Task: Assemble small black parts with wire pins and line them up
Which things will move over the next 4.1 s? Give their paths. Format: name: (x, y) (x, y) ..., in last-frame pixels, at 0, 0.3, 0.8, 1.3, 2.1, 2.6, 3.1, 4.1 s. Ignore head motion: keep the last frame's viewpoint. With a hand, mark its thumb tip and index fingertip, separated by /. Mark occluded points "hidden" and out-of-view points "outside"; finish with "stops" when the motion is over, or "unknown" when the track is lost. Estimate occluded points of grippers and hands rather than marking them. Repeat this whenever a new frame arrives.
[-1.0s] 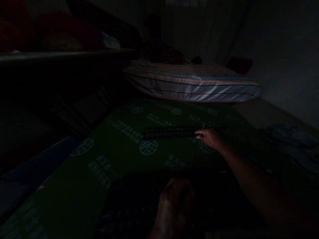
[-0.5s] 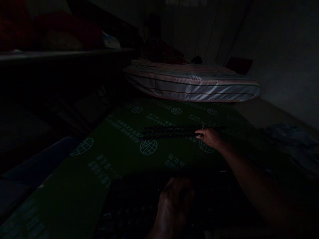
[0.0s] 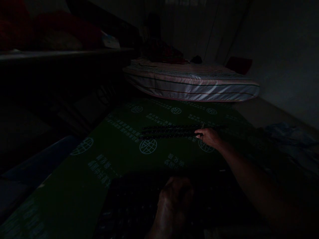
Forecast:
wire keycap puller with black handle: (202, 129) (202, 129) (210, 140) (226, 162) (228, 210) (234, 220) (249, 226) (231, 200)
left hand: (188, 191)/(192, 188) (188, 191)/(191, 188) (188, 190)/(192, 187) (191, 186)/(192, 181) (195, 183)/(193, 176) (194, 184)/(192, 177) (190, 184)/(192, 180) (191, 185)/(194, 182)
right hand: (197, 137)/(194, 133) (197, 137)/(193, 133) (199, 135)/(196, 131) (209, 159)/(203, 151) (219, 210)/(218, 200) (224, 216)/(222, 210) (231, 212)/(227, 208) (215, 196)/(218, 196)

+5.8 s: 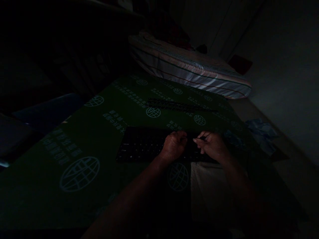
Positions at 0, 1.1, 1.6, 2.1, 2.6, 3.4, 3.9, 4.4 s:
wire keycap puller with black handle: (202, 139) (202, 138) (201, 138) (202, 139) (204, 139) (202, 140) (205, 142) (211, 142)
left hand: (184, 139)/(188, 138) (190, 145)/(193, 146) (193, 145)/(193, 145) (193, 145)/(193, 144) (193, 146)/(193, 144) (191, 147)/(195, 142) (194, 146)/(195, 143) (194, 147)/(196, 139)

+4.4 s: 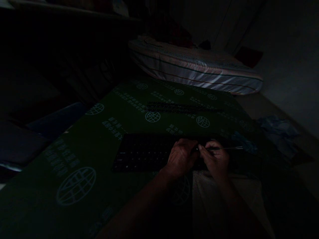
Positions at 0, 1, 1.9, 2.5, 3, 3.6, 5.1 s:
wire keycap puller with black handle: (214, 149) (214, 154) (213, 153) (212, 151) (205, 149) (205, 147) (214, 134)
small black keycap: (196, 149) (196, 149) (194, 149) (194, 142) (191, 142) (191, 142) (203, 127)
left hand: (196, 154)/(198, 144) (193, 148)/(196, 144) (191, 143)/(192, 141) (190, 141)/(190, 138) (189, 140)/(190, 139) (188, 140)/(189, 138) (192, 146)/(192, 143)
right hand: (200, 146)/(206, 150) (202, 149)/(202, 156) (201, 148)/(202, 157) (203, 148)/(199, 142) (193, 150)/(191, 139) (193, 150)/(191, 140) (212, 132)/(203, 131)

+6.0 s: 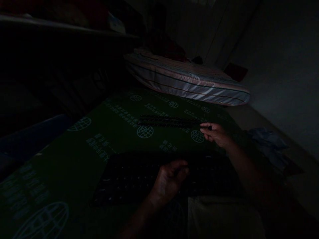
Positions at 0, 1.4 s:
wire keycap puller with black handle: (207, 128) (197, 126)
small black keycap: (201, 127) (195, 128)
right hand: (200, 129)/(200, 126) (195, 132)/(194, 125)

